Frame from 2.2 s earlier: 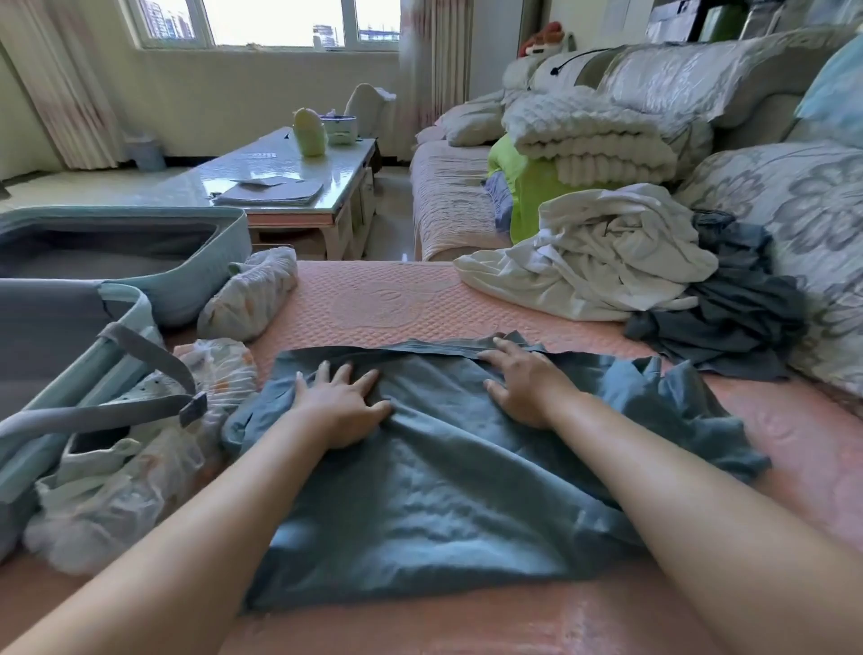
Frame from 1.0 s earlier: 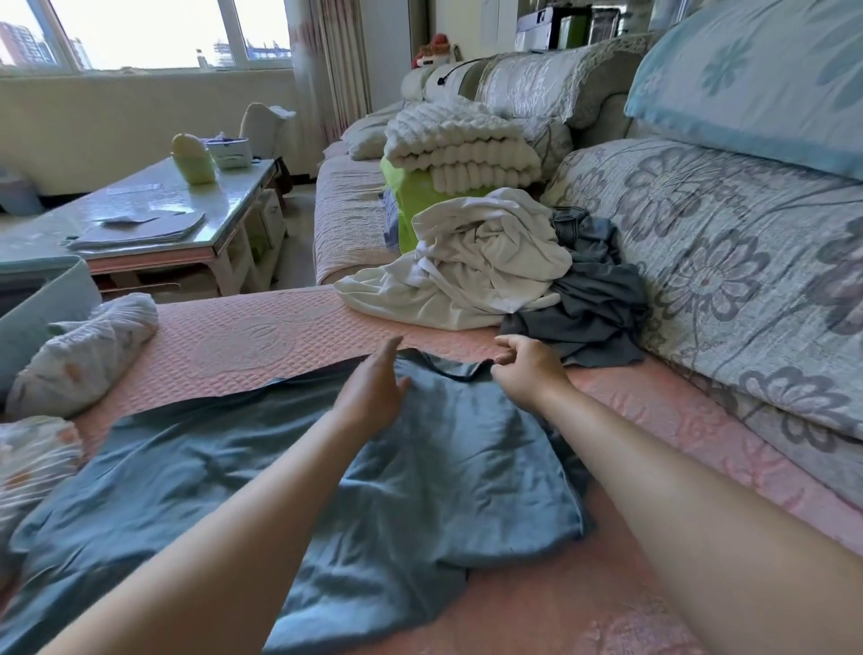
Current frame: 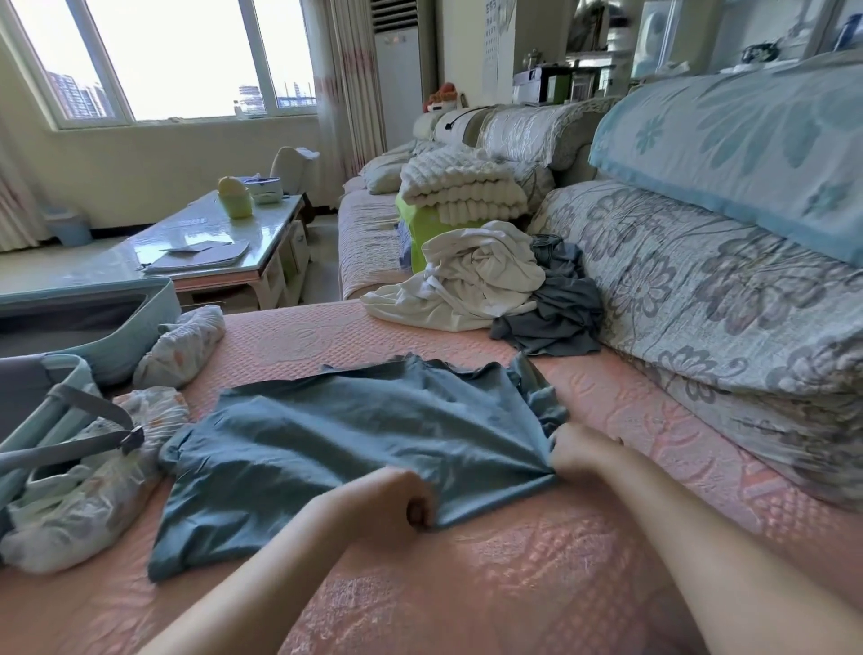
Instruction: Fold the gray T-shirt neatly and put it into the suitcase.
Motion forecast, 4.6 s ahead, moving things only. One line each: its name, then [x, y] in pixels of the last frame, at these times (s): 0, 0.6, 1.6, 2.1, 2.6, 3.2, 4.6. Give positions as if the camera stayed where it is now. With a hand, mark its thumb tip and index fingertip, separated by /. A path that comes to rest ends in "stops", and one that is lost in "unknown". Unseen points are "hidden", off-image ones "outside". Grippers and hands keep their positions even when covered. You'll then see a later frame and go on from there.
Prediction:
gray-blue T-shirt: [364, 439] [361, 452] [424, 447] [378, 437] [381, 435] [375, 438] [372, 448]
left hand: [407, 519]/[420, 520] [554, 467]/[551, 444] [484, 359]/[485, 359] [464, 399]/[467, 383] [341, 475]/[329, 471] [200, 503]/[187, 513] [358, 542]/[353, 547]
right hand: [556, 451]/[550, 460] [542, 397]/[553, 394] [521, 357]/[531, 359] [476, 394]/[470, 370] [378, 449]/[378, 426] [309, 514]/[313, 487] [537, 490]/[492, 442]

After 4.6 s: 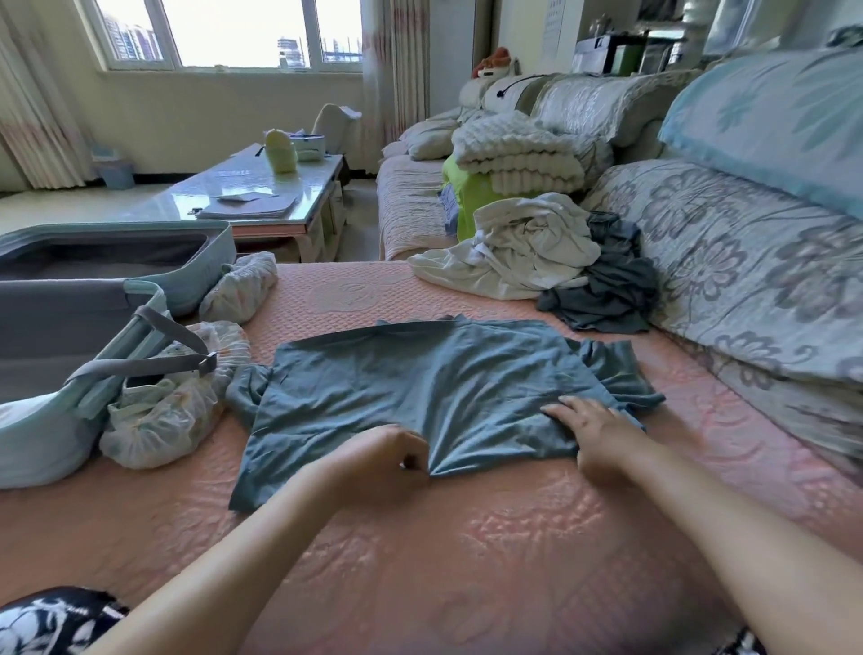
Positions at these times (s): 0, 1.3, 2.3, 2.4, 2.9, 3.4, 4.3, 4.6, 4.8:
gray-blue T-shirt: [431, 394] [422, 397] [389, 409] [389, 411] [377, 414] [385, 398] [401, 420] [400, 417] [393, 417]
left hand: [417, 475]/[413, 479] [604, 400]/[601, 397] [385, 428]/[418, 392] [399, 413]/[416, 395] [385, 389]/[400, 372] [424, 430]/[442, 437] [433, 321]/[437, 319] [407, 324]/[401, 309] [439, 330]/[439, 327]
right hand: [586, 450]/[543, 403] [617, 371]/[622, 370] [461, 418]/[437, 378] [444, 445]/[428, 374] [481, 455]/[419, 382] [492, 426]/[453, 428] [463, 359]/[460, 323] [461, 359]/[457, 332] [447, 345]/[451, 325]

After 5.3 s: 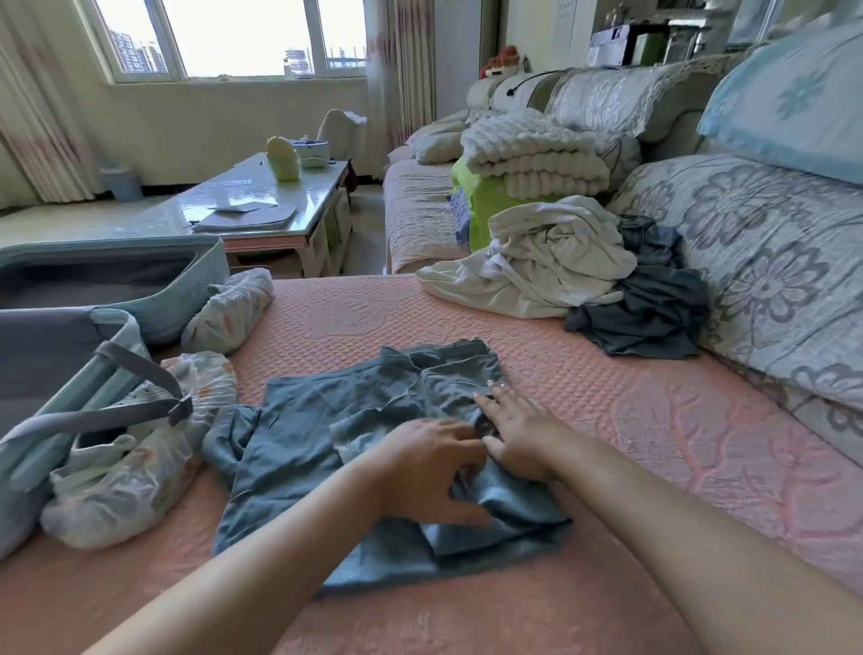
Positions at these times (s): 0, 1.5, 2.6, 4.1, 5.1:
gray-blue T-shirt: [384, 459] [389, 457] [458, 462] [477, 451] [460, 511]
left hand: [487, 515]/[472, 474] [268, 515]/[246, 500] [409, 422]/[428, 396] [466, 533]/[470, 527] [440, 494]/[441, 506]
right hand: [479, 438]/[475, 387] [342, 517]/[329, 468] [454, 451]/[445, 388] [563, 526]/[530, 508] [463, 474]/[461, 488]

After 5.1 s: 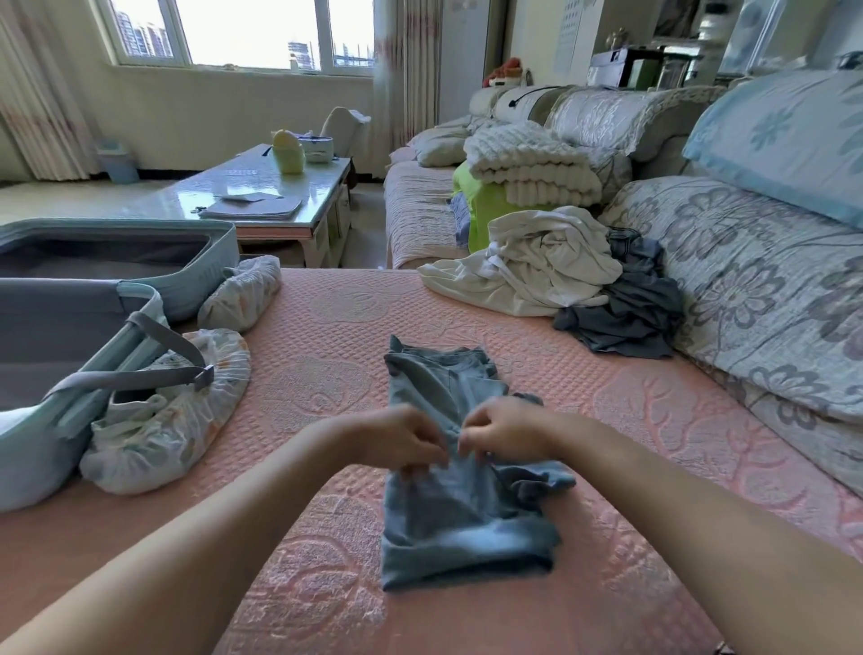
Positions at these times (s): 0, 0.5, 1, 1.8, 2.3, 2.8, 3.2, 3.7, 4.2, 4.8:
gray-blue T-shirt: [458, 473] [458, 473] [458, 468] [451, 455] [461, 469] [457, 471] [450, 467] [447, 450] [449, 411] [444, 398]
left hand: [441, 458]/[442, 468] [407, 350]/[410, 353] [412, 348]/[418, 345] [552, 461]/[537, 433] [432, 440]/[434, 462] [462, 457]/[447, 396] [468, 500]/[447, 407] [426, 554]/[447, 508] [434, 401]/[418, 376] [463, 448]/[455, 387]
right hand: [463, 441]/[460, 454] [454, 372]/[458, 371] [454, 346]/[456, 348] [521, 389]/[532, 395] [466, 339]/[475, 340] [459, 418]/[455, 385] [459, 459]/[448, 410] [510, 551]/[465, 481] [485, 381]/[492, 396] [476, 388]/[466, 371]

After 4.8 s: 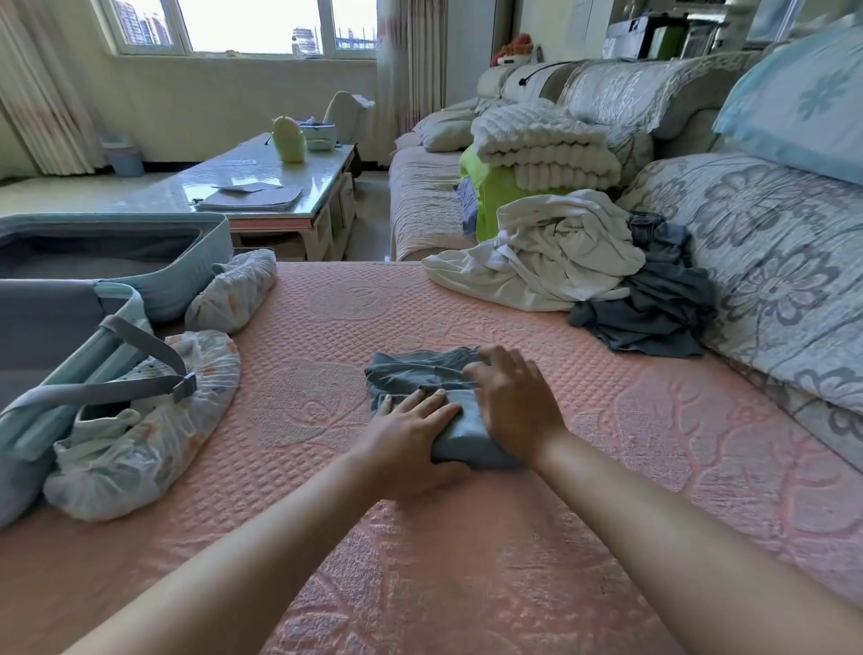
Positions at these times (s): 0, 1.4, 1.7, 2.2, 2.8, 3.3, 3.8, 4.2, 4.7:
gray-blue T-shirt: [448, 408] [448, 429] [436, 430] [430, 432] [272, 449] [250, 494] [251, 497] [247, 481] [257, 467]
left hand: [469, 466]/[459, 395] [435, 391]/[441, 371] [417, 402]/[415, 380] [404, 457]/[418, 389] [244, 443]/[282, 404] [198, 472]/[212, 439] [258, 432]/[234, 440] [219, 445]/[230, 396] [239, 481]/[263, 426]
right hand: [483, 396]/[472, 376] [455, 392]/[442, 375] [456, 402]/[448, 379] [453, 457]/[440, 389] [321, 467]/[312, 430] [261, 471]/[268, 422] [279, 474]/[278, 425] [263, 484]/[261, 406] [286, 470]/[283, 436]

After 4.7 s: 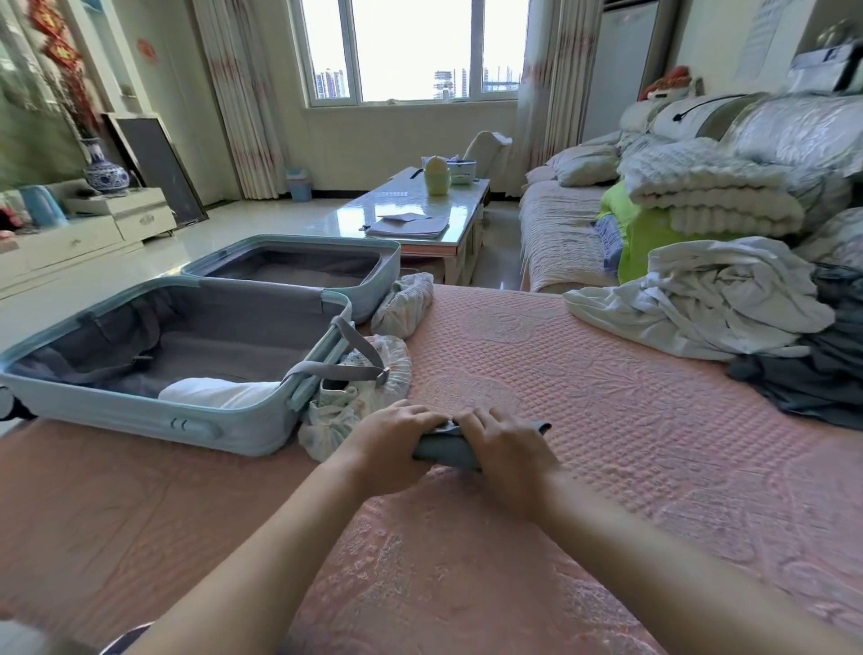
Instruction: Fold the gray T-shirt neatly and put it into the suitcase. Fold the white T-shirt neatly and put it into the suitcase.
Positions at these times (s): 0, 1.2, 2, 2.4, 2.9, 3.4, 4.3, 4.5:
gray-blue T-shirt: [458, 446] [229, 349] [260, 366] [263, 364] [261, 347] hidden hidden hidden
white T-shirt: [708, 300] [708, 300] [708, 300] [708, 300] [708, 300] [716, 277] [711, 276] [700, 312]
left hand: [435, 455]/[453, 416] [164, 366]/[167, 352] [249, 346]/[253, 337] [259, 353]/[255, 340] [452, 272]/[450, 274] [698, 313]/[692, 306] [724, 330]/[731, 324] [673, 370]/[688, 367]
right hand: [464, 456]/[462, 428] [232, 339]/[233, 329] [259, 352]/[284, 357] [258, 358]/[282, 351] [463, 299]/[463, 303] [728, 333]/[722, 318] [754, 339]/[754, 338] [720, 380]/[731, 378]

